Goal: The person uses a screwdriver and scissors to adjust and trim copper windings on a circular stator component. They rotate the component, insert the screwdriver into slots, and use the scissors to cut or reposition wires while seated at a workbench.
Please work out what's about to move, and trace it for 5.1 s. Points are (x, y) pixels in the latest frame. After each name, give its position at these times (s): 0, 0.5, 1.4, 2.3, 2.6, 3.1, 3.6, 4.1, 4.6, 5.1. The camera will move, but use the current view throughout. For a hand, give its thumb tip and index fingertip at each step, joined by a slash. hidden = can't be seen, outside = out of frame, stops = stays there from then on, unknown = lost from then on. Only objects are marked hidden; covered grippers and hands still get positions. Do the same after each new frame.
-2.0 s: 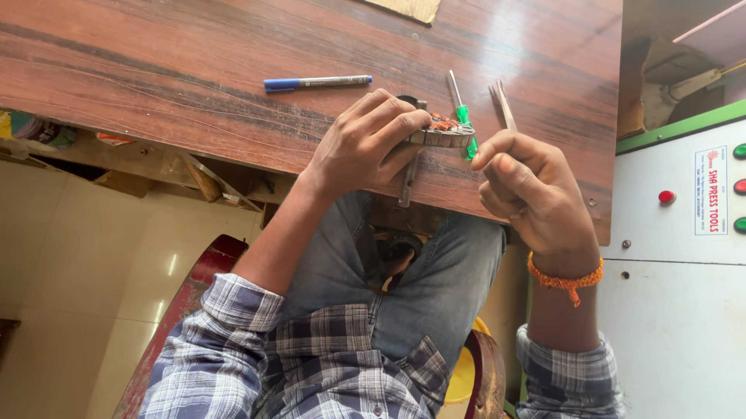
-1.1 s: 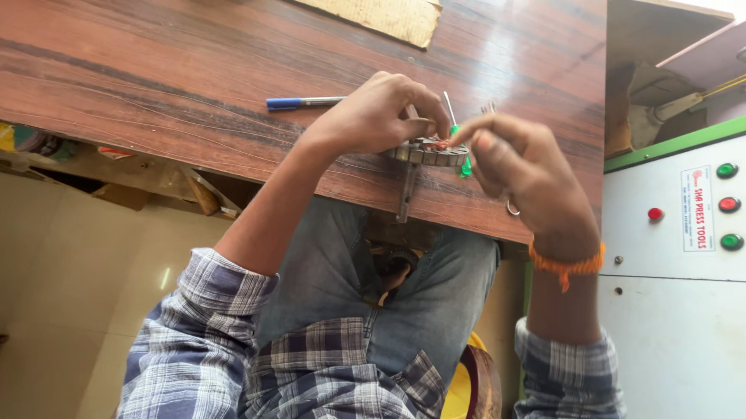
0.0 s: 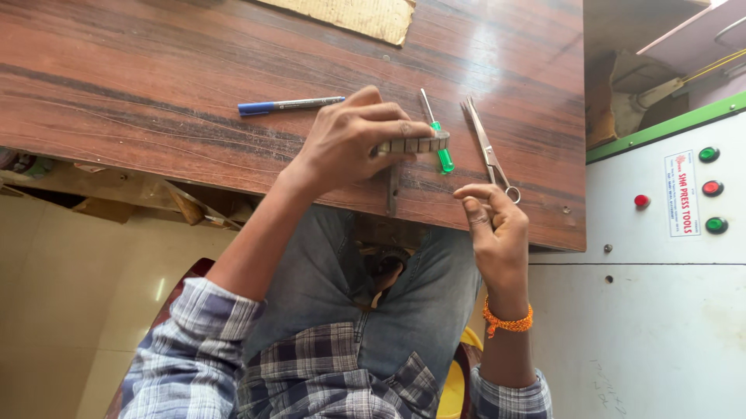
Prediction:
circular stator with copper windings and shaft: (406, 144) (401, 138) (399, 134) (401, 136) (400, 135) (400, 132) (389, 132) (395, 134) (399, 135) (404, 133)
left hand: (412, 159)/(431, 134) (406, 151)/(424, 124) (396, 114)/(412, 107) (403, 150)/(411, 116) (403, 151)/(411, 115) (412, 143)/(409, 110) (390, 115)/(401, 107) (395, 116)/(408, 109) (400, 151)/(410, 119) (402, 146)/(410, 116)
right hand: (463, 198)/(455, 196) (473, 156)/(451, 143) (408, 166)/(405, 161) (465, 145)/(454, 143) (446, 108)/(427, 111) (454, 121)/(429, 92) (408, 151)/(406, 145) (389, 207)/(384, 198) (457, 188)/(451, 182) (461, 115)/(446, 111)

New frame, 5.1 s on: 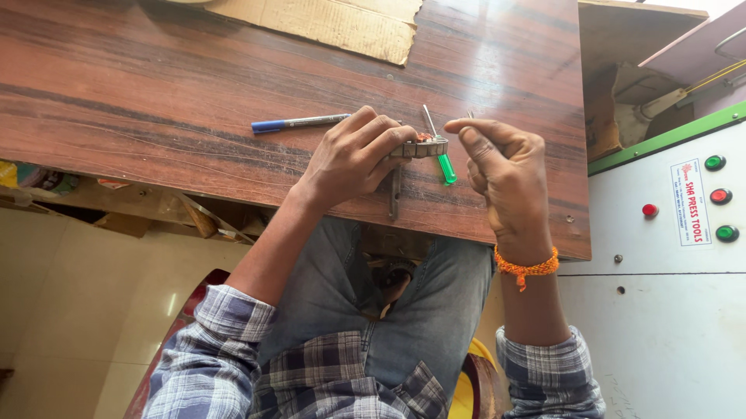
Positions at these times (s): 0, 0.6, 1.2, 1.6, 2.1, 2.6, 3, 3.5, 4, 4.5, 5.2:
left hand: (406, 159)/(413, 131) (418, 126)/(425, 118) (397, 132)/(410, 122) (393, 133)/(410, 123) (395, 132)/(407, 125) (408, 163)/(420, 133) (403, 165)/(416, 134) (407, 164)/(417, 136) (408, 161)/(413, 136) (417, 124)/(408, 79) (404, 134)/(413, 125)
right hand: (461, 129)/(447, 126) (438, 100)/(428, 103) (406, 179)/(409, 167) (410, 183)/(408, 168) (406, 209)/(401, 197) (471, 196)/(471, 182) (388, 187)/(401, 169) (455, 186)/(450, 186) (450, 139)/(451, 140) (414, 94)/(425, 91) (409, 185)/(409, 181)

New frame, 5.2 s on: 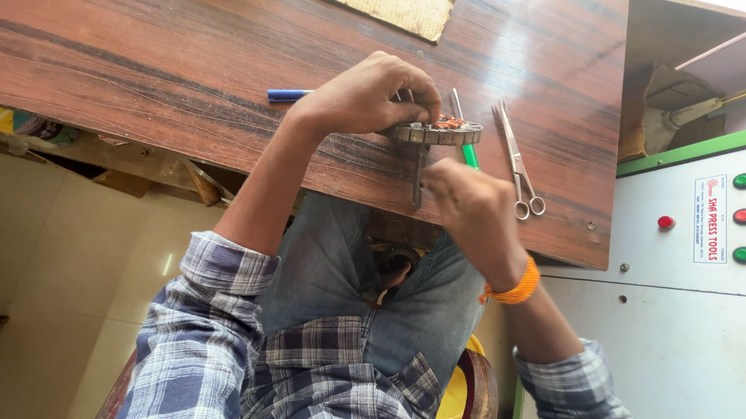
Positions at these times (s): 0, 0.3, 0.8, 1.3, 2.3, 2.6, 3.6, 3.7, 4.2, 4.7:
left hand: (430, 119)/(442, 110) (442, 156)/(460, 117) (439, 149)/(459, 123) (439, 151)/(457, 114) (427, 119)/(443, 109) (436, 129)/(447, 109) (425, 151)/(451, 125) (422, 157)/(448, 124) (442, 161)/(447, 125) (445, 158)/(445, 123)
right hand: (431, 174)/(431, 171) (461, 179)/(455, 173) (477, 133)/(484, 136) (480, 121)/(488, 123) (443, 155)/(442, 146) (428, 185)/(426, 183) (463, 182)/(454, 175) (461, 181)/(453, 175) (486, 170)/(490, 170) (472, 100)/(476, 101)

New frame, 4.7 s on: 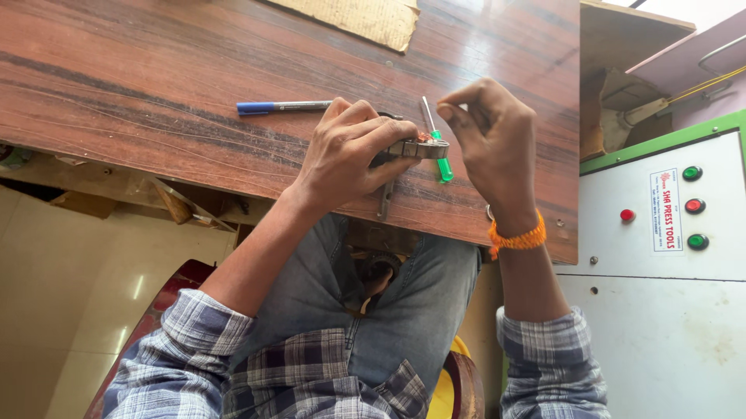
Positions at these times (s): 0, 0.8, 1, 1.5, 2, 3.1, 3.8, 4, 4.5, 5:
circular stator with copper windings and shaft: (407, 148) (391, 144) (395, 142) (401, 143) (403, 148) (399, 141) (400, 143) stops
left hand: (418, 164)/(415, 130) (397, 128)/(407, 118) (394, 131)/(407, 120) (406, 154)/(426, 126) (405, 160)/(414, 129) (414, 114)/(422, 102) (401, 132)/(412, 126) (408, 140)/(411, 119) (403, 158)/(423, 133) (404, 155)/(423, 131)
right hand: (440, 107)/(444, 108) (407, 151)/(409, 147) (397, 167)/(398, 162) (403, 205)/(398, 200) (454, 155)/(461, 157) (411, 90)/(420, 90) (404, 185)/(404, 177) (395, 208)/(392, 204) (467, 165)/(471, 165) (446, 130)/(455, 133)

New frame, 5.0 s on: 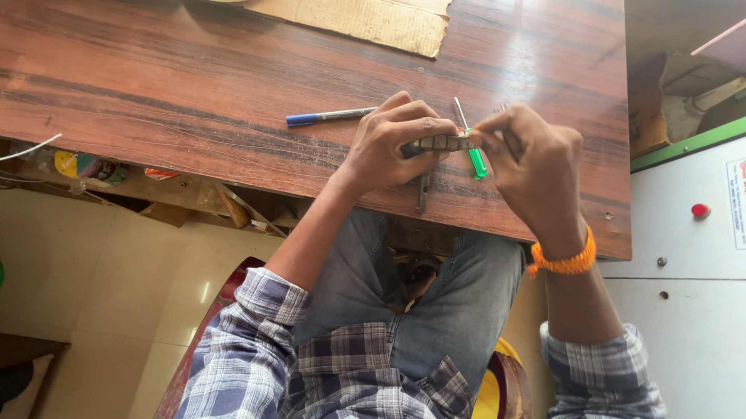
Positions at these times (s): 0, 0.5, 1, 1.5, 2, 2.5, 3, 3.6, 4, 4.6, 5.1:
left hand: (439, 153)/(455, 129) (454, 123)/(451, 73) (431, 124)/(445, 116) (444, 158)/(457, 123) (445, 154)/(455, 124) (443, 153)/(455, 126) (447, 147)/(448, 111) (441, 122)/(450, 116) (440, 121)/(445, 118) (468, 121)/(441, 127) (452, 159)/(468, 130)
right hand: (477, 126)/(486, 128) (452, 77)/(462, 78) (449, 140)/(452, 135) (451, 190)/(449, 187) (482, 140)/(483, 139) (480, 127)/(480, 124) (468, 92)/(472, 94) (453, 124)/(458, 120) (455, 169)/(458, 168) (458, 196)/(459, 193) (502, 186)/(503, 181)

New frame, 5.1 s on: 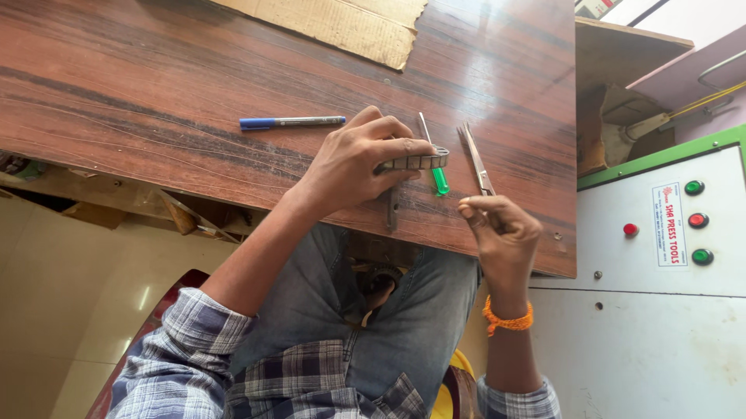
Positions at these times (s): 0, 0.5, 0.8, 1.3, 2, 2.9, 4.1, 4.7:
left hand: (415, 176)/(431, 148) (418, 169)/(417, 144) (418, 174)/(417, 145) (428, 140)/(436, 125) (396, 145)/(410, 133) (416, 172)/(427, 143) (403, 145)/(415, 138) (409, 144)/(405, 140)
right hand: (462, 205)/(463, 200) (456, 129)/(450, 120) (468, 138)/(469, 130) (422, 85)/(423, 81) (410, 170)/(413, 165) (464, 192)/(467, 192) (413, 145)/(420, 144) (407, 194)/(403, 187)

